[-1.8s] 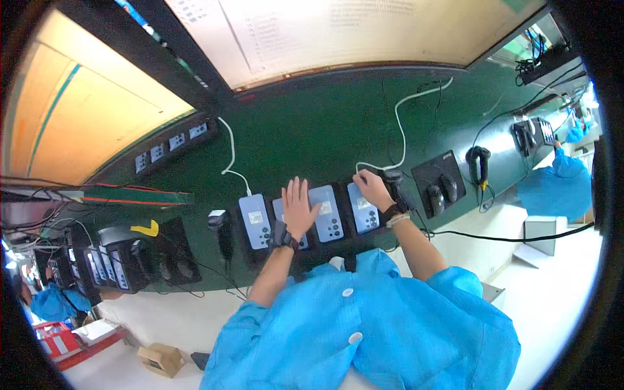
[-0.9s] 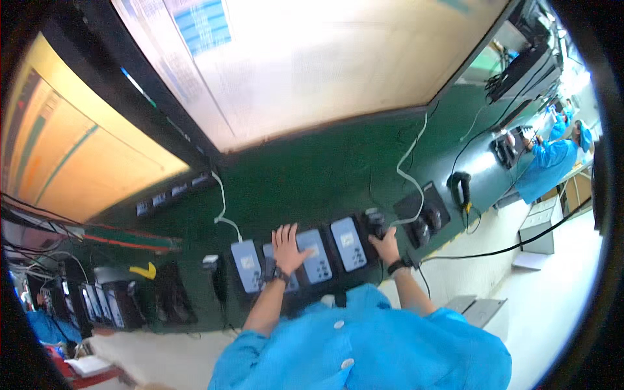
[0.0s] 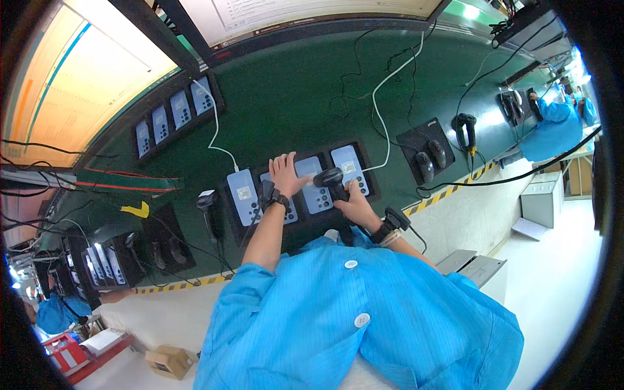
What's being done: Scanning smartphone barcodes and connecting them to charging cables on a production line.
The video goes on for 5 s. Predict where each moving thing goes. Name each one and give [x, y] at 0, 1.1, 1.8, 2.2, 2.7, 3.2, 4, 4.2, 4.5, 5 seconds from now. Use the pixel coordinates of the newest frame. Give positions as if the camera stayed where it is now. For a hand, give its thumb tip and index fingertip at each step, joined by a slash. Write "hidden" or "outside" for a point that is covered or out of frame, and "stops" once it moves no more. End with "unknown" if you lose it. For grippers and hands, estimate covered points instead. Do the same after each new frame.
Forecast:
white charging cable: [375, 102] [374, 101] [382, 100] [396, 88] [362, 83] [358, 88] [349, 90] stops
black barcode scanner: [331, 181] [331, 182] [360, 160] [380, 145] stops
light blue smartphone: [314, 187] [314, 187] [314, 187] [314, 187] [321, 190] [320, 193] [313, 189] [309, 173] stops
white charging cable: [215, 130] [215, 130] [215, 130] [215, 130] [215, 130] [215, 130] [215, 130] [215, 130] [232, 143] [232, 141]
left hand: [309, 179]/[293, 153] [311, 179]/[293, 154] [309, 178]/[299, 161] [313, 178]/[305, 164] [323, 178]/[313, 165] [324, 184]/[310, 166] [253, 207]/[247, 205] [237, 230]/[234, 228] [230, 241]/[224, 238] [221, 215]/[207, 217]
right hand: [337, 203]/[347, 191] [333, 202]/[344, 189] [359, 179]/[370, 170] [379, 155]/[387, 151] [326, 162]/[325, 160] [315, 172]/[315, 172] [290, 171]/[291, 167] [242, 173]/[247, 159] [235, 181]/[242, 178] [238, 180]/[245, 179]

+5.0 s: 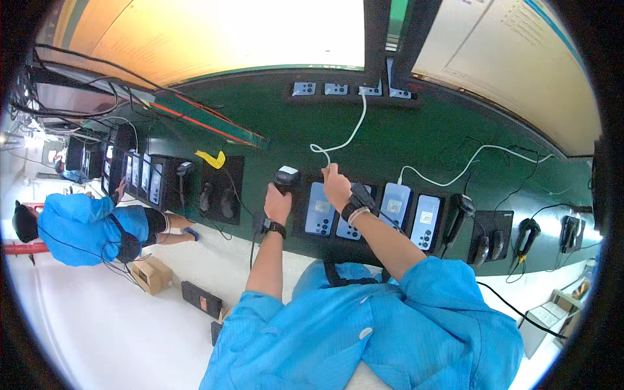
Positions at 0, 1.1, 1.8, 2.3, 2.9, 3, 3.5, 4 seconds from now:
white charging cable: [346, 142] [378, 139] [380, 139] [388, 144] [415, 144] [411, 148] [402, 167] [411, 163]
black barcode scanner with white label: [285, 181] [335, 221] [333, 205] [291, 179] [287, 188] stops
left hand: [288, 192]/[273, 187] [339, 231]/[335, 235] [339, 212]/[333, 211] [302, 184]/[287, 180] [367, 198]/[363, 187] [366, 204]/[364, 195] [358, 223]/[354, 214] [351, 222]/[347, 211]
right hand: [323, 171]/[330, 172] [357, 202]/[371, 178] [359, 201]/[371, 182] [351, 211]/[363, 200] [370, 213]/[377, 209] [375, 213]/[375, 209] [358, 213]/[357, 206] [363, 216]/[362, 211]

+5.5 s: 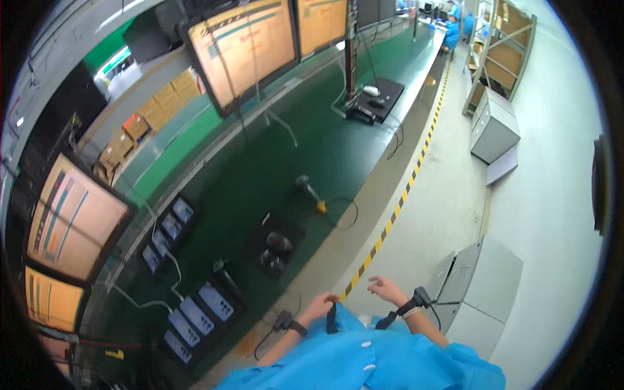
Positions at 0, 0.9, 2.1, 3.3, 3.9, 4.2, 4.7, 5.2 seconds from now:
black foam tray of phones: [168, 235] [168, 235] [182, 228] [310, 148] [342, 158] stops
black barcode scanner: [361, 114] [361, 114] [361, 114] [361, 114] [361, 114] [354, 116] [363, 122] [360, 129]
light blue smartphone: [182, 210] [182, 210] [182, 210] [334, 128] [355, 134] stops
light blue smartphone: [151, 258] [151, 258] [151, 258] [281, 162] [324, 181] stops
left hand: [329, 304]/[337, 298] [336, 207]/[336, 203] [373, 254]/[372, 253] [309, 204]/[296, 210] [308, 204]/[300, 209] [350, 143]/[338, 137] stops
right hand: [368, 287]/[368, 280] [342, 180]/[339, 181] [219, 198]/[210, 196] [355, 132]/[350, 131] [370, 125]/[367, 120] [358, 122]/[358, 115] [373, 130]/[370, 130] [369, 137]/[371, 139]

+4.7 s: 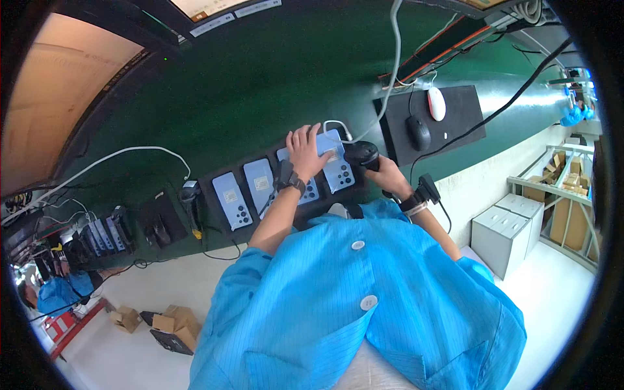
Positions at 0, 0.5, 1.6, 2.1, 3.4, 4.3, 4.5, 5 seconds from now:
barcode scanner with yellow tape: [191, 201] [191, 201] [191, 201] [191, 201] [191, 201] [193, 195] [195, 198] [221, 214]
black barcode scanner: [363, 156] [348, 160] [370, 129] stops
white charging cable: [382, 107] [382, 107] [370, 87] [378, 102] [350, 75] [411, 58] stops
light blue smartphone: [335, 162] [335, 162] [335, 162] [350, 164] [343, 151] [339, 148] stops
white charging cable: [117, 153] [117, 153] [117, 153] [117, 153] [117, 153] [156, 150] [195, 131] [198, 117]
left hand: [333, 153]/[317, 125] [329, 151]/[317, 124] [330, 169]/[322, 163] [344, 165]/[343, 155] [305, 180]/[300, 169] [208, 204]/[195, 197] [212, 205]/[208, 201] [236, 224]/[234, 223]
right hand: [366, 174]/[369, 161] [351, 176]/[357, 175] [334, 140]/[330, 126] [360, 137]/[356, 133] [343, 130]/[339, 115] [225, 156]/[227, 148] [240, 186]/[233, 156] [244, 188]/[235, 157]

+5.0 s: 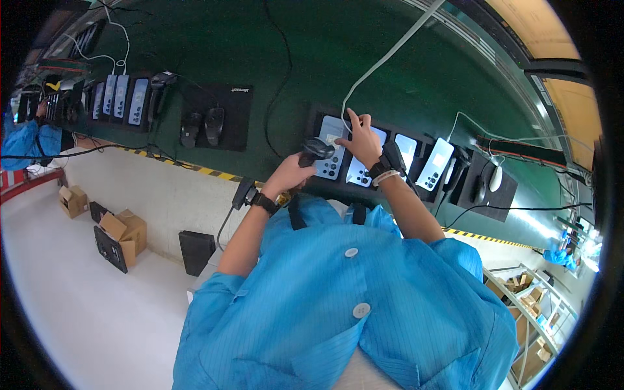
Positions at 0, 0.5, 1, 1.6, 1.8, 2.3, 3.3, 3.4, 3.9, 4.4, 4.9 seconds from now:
barcode scanner with yellow tape: [314, 152] [302, 132] [282, 124] stops
white charging cable: [385, 58] [360, 43] [356, 11] [399, 46] [400, 33] [405, 41] [373, 39] stops
light blue smartphone: [331, 146] [331, 146] [331, 146] [332, 147] [334, 149] [337, 162] [330, 133] [332, 134] [336, 137] stops
left hand: [316, 170]/[311, 168] [306, 148]/[298, 145] [319, 142]/[312, 125] [334, 141]/[317, 124] [333, 140]/[325, 130] [337, 158]/[337, 148] [324, 117]/[313, 92] [320, 120]/[312, 96] [322, 180]/[323, 161] [320, 229]/[319, 219] [258, 252]/[258, 246]
right hand: [338, 142]/[351, 110] [347, 140]/[358, 120] [357, 168]/[359, 170] [365, 160]/[364, 164] [362, 149]/[361, 153] [350, 143]/[348, 140] [378, 238]/[376, 242] [371, 248]/[369, 253] [374, 250]/[372, 247] [354, 260]/[353, 259] [319, 240]/[322, 237]

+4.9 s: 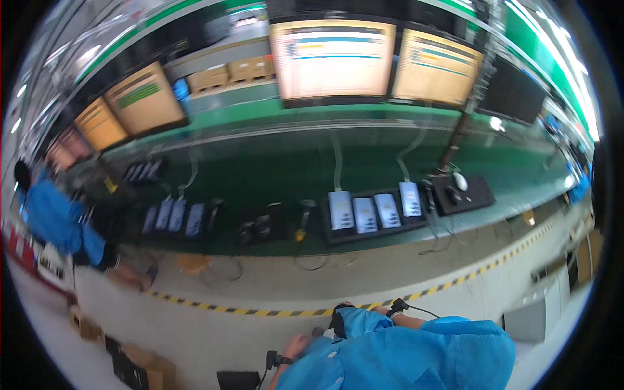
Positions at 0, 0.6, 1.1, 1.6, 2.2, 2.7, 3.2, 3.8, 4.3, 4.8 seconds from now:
white charging cable: [193, 172] [193, 172] [193, 172] [200, 163] [195, 161] [215, 163] stops
white charging cable: [155, 172] [155, 172] [155, 172] [155, 172] [155, 172] [155, 172] [155, 172] [166, 174] [168, 178] [180, 187]
left hand: [311, 337]/[310, 336] [265, 339]/[268, 340] [196, 309]/[200, 310] [165, 267]/[169, 270] [162, 253]/[165, 257] [164, 251]/[166, 255] [167, 253]/[168, 254] [168, 254]/[169, 256] [163, 249]/[164, 252] [152, 224]/[155, 226]
right hand: [365, 317]/[367, 316] [265, 293]/[267, 293] [177, 255]/[181, 257] [195, 204]/[201, 202] [188, 201]/[192, 205] [213, 207]/[219, 205] [187, 210]/[194, 202] [181, 209]/[189, 203] [172, 205]/[175, 208] [174, 207]/[177, 209]

